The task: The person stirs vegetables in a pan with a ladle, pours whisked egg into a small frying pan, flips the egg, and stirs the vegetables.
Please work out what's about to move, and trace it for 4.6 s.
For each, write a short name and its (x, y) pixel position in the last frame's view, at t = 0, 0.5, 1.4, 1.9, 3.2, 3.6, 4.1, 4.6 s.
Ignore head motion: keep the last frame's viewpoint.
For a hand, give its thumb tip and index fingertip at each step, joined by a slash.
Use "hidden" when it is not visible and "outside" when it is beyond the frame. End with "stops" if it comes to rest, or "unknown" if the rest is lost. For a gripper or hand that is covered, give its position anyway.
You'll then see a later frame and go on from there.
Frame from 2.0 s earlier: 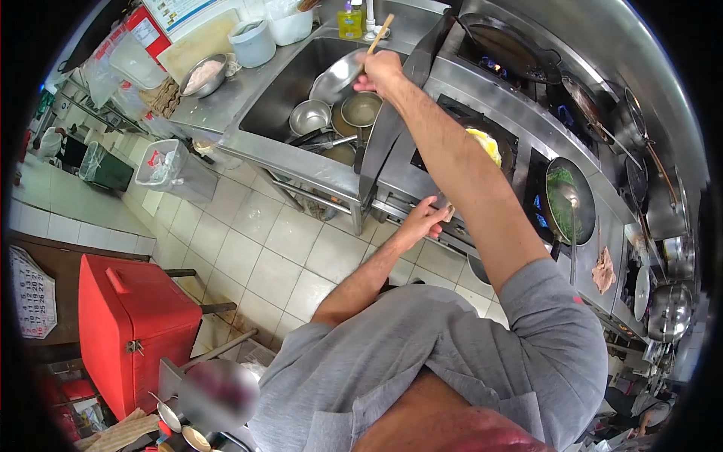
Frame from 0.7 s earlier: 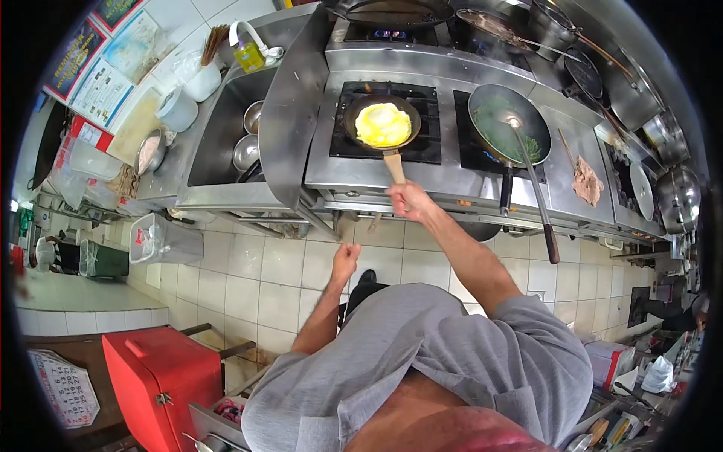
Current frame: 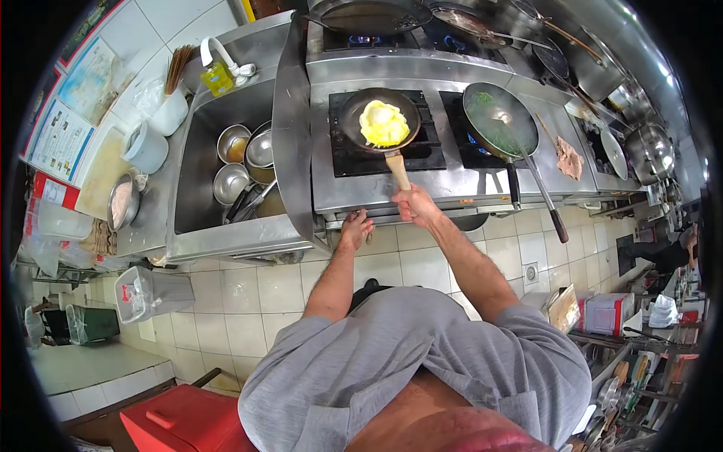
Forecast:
small frying pan with wooden handle: (381, 120) (382, 122) (383, 119) (386, 123) outside (378, 97) (384, 126) (382, 125)
yellow omelette: (383, 123) (382, 125) (384, 122) (386, 125) outside (380, 103) (384, 130) (383, 126)
left hand: (364, 210)/(363, 212) (361, 209)/(364, 210) (363, 209)/(361, 209) (363, 210)/(361, 211) (349, 238)/(348, 242) (342, 261)/(343, 266) (341, 280)/(333, 282) (339, 278)/(331, 279)
right hand: (393, 197)/(399, 191) (389, 193)/(397, 186) (394, 187)/(400, 183) (391, 194)/(397, 190) (444, 59)/(452, 52) (402, 184)/(412, 178) (395, 202)/(401, 196) (391, 201)/(398, 196)

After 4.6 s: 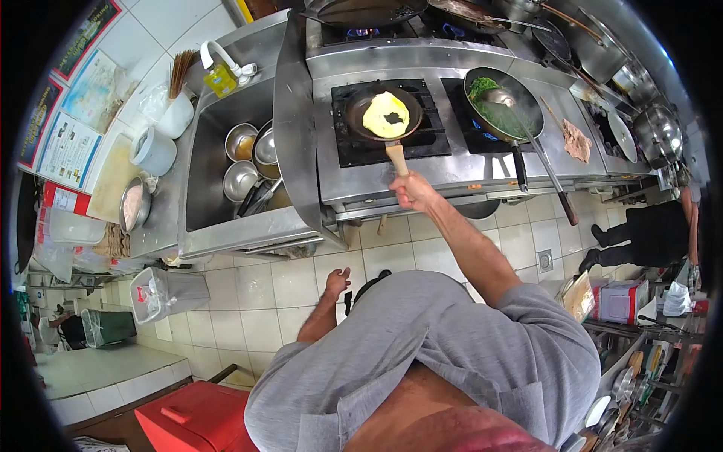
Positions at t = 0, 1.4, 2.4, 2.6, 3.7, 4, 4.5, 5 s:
small frying pan with wooden handle: (384, 114) (394, 111) (399, 101) (399, 101) (400, 105) (387, 107) stops
yellow omelette: (385, 115) (398, 119) (402, 107) (402, 107) (400, 111) (388, 113) stops
long metal ladle: (503, 99) (503, 99) (505, 100) (507, 117) (506, 97) (502, 101) (510, 100) (510, 89)
green vegetables: (495, 107) (495, 107) (495, 107) (521, 110) (509, 115) (504, 113) stops
left hand: (350, 268)/(343, 270) (356, 264)/(351, 265) (471, 216)/(470, 217) (519, 169)/(525, 179) (417, 166)/(406, 169) (415, 169)/(402, 173) (392, 171)/(376, 173) (416, 285)/(410, 298)
right hand: (395, 187)/(402, 183) (416, 189)/(419, 187) (551, 203)/(556, 174) (577, 221)/(577, 192) (567, 194)/(565, 170) (564, 196)/(561, 173) (569, 190)/(566, 168) (565, 184)/(564, 164)

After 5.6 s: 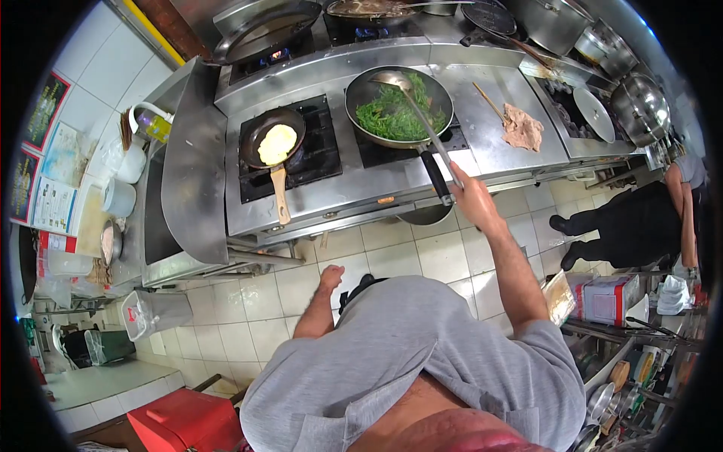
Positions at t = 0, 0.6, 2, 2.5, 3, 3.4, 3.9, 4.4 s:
long metal ladle: (392, 80) (384, 83) (428, 83) (375, 96) (384, 96) (381, 109) (384, 105) (424, 85)
right hand: (456, 188)/(456, 161) (452, 195)/(453, 169) (454, 191)/(459, 170) (436, 207)/(438, 185) (447, 203)/(449, 184) (444, 210)/(448, 189) (461, 205)/(460, 187) (449, 197)/(456, 176)

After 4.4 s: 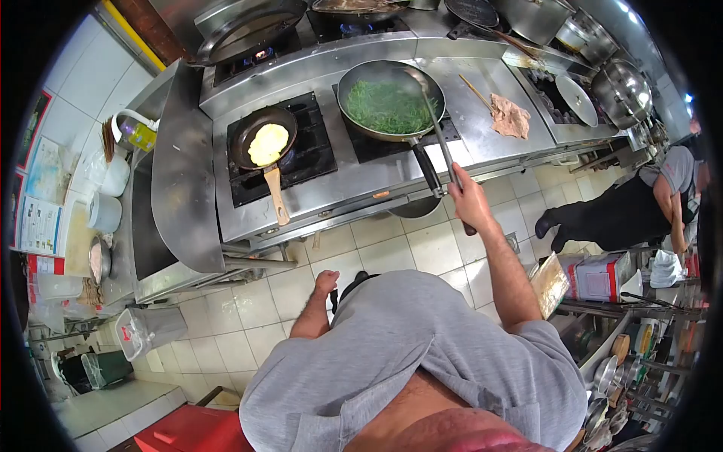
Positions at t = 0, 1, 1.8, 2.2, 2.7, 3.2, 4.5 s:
long metal ladle: (416, 78) (400, 76) (372, 91) (399, 81) (407, 81) stops
left hand: (339, 271)/(336, 275) (332, 268)/(330, 272) (344, 282)/(341, 284) (340, 310)/(340, 316) (318, 317)/(320, 320) (258, 342)/(261, 347) (270, 323)/(270, 330)
right hand: (451, 186)/(455, 166) (439, 177)/(440, 155) (459, 179)/(454, 162) (466, 159)/(461, 148) (317, 226)/(316, 217) (266, 219)/(278, 220) (269, 216)/(277, 215)

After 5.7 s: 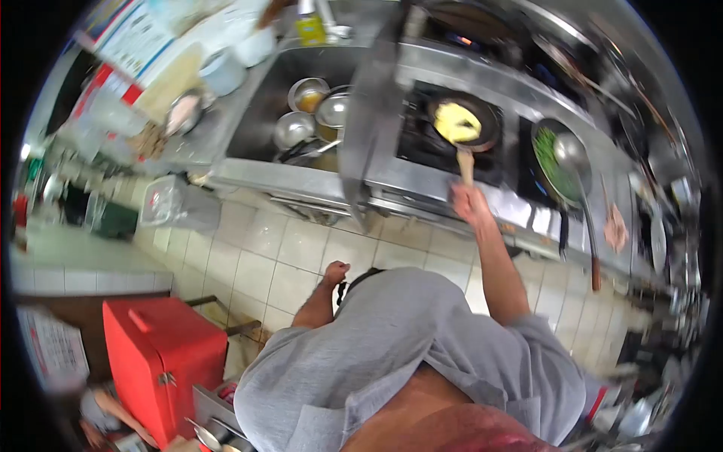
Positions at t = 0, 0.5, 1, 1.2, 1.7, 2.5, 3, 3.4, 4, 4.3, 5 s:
small frying pan with wooden handle: (463, 121) (462, 132) (460, 115) (490, 13) (441, 109) outside outside outside outside outside (466, 135)
yellow omelette: (456, 122) (467, 130) (462, 111) outside (440, 121) outside outside outside hidden hidden hidden
left hand: (350, 264)/(347, 272) (349, 255)/(348, 263) (345, 271)/(343, 264) (345, 269)/(341, 268) (351, 254)/(347, 263) (395, 260)/(389, 257) (414, 363)/(413, 356) (418, 386)/(417, 380) (421, 376)/(420, 370) (419, 347)/(418, 340) (337, 244)/(332, 252)
right hand: (455, 190)/(465, 192) (450, 198)/(459, 200) (462, 201)/(471, 197) (513, 143)/(525, 137) (441, 208)/(449, 204) outside outside outside outside outside (454, 202)/(458, 204)

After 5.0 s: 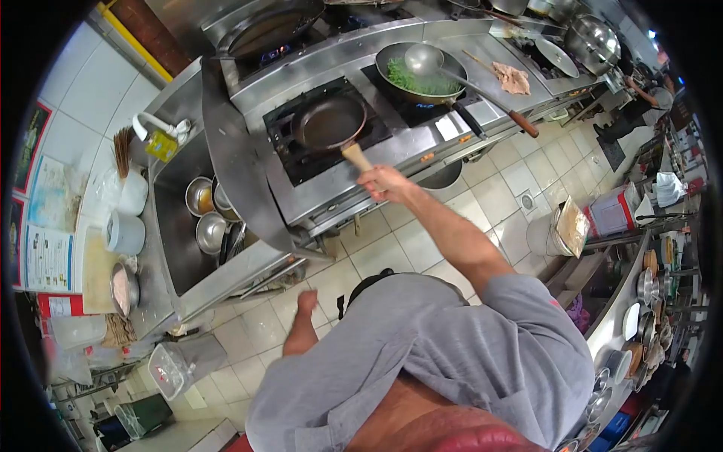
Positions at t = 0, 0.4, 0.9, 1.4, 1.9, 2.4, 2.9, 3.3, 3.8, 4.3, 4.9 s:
long metal ladle: (424, 60) (424, 60) (417, 84) (420, 74) (409, 64) (410, 71) (413, 54) (408, 78) (408, 78) (415, 81) (425, 68)
wok with black handle: (421, 73) (421, 73) (425, 73) (438, 74) (436, 65) (442, 61) (439, 63) (440, 62) (440, 62) (450, 64) (450, 72)
green vegetables: (416, 81) (416, 81) (429, 77) (430, 85) (424, 80) (425, 77) (425, 86) (441, 76) (436, 76) (438, 78) (427, 84)
left hand: (315, 288)/(317, 297) (356, 285)/(356, 288) (474, 108)/(476, 117) (493, 122)/(492, 127) (480, 112)/(476, 117) (479, 118)/(477, 120) (468, 122)/(465, 128) (443, 132)/(434, 128) (464, 133)/(457, 132) (478, 112)/(486, 120) (491, 134)/(489, 141)
right hand: (359, 179)/(364, 179) (484, 101)/(493, 78) (548, 130)/(532, 114) (540, 131)/(529, 110) (517, 137)/(511, 116) (500, 126)/(492, 105) (507, 124)/(501, 105) (547, 142)/(535, 120) (526, 136)/(515, 116) (549, 143)/(537, 123) (514, 140)/(510, 121)

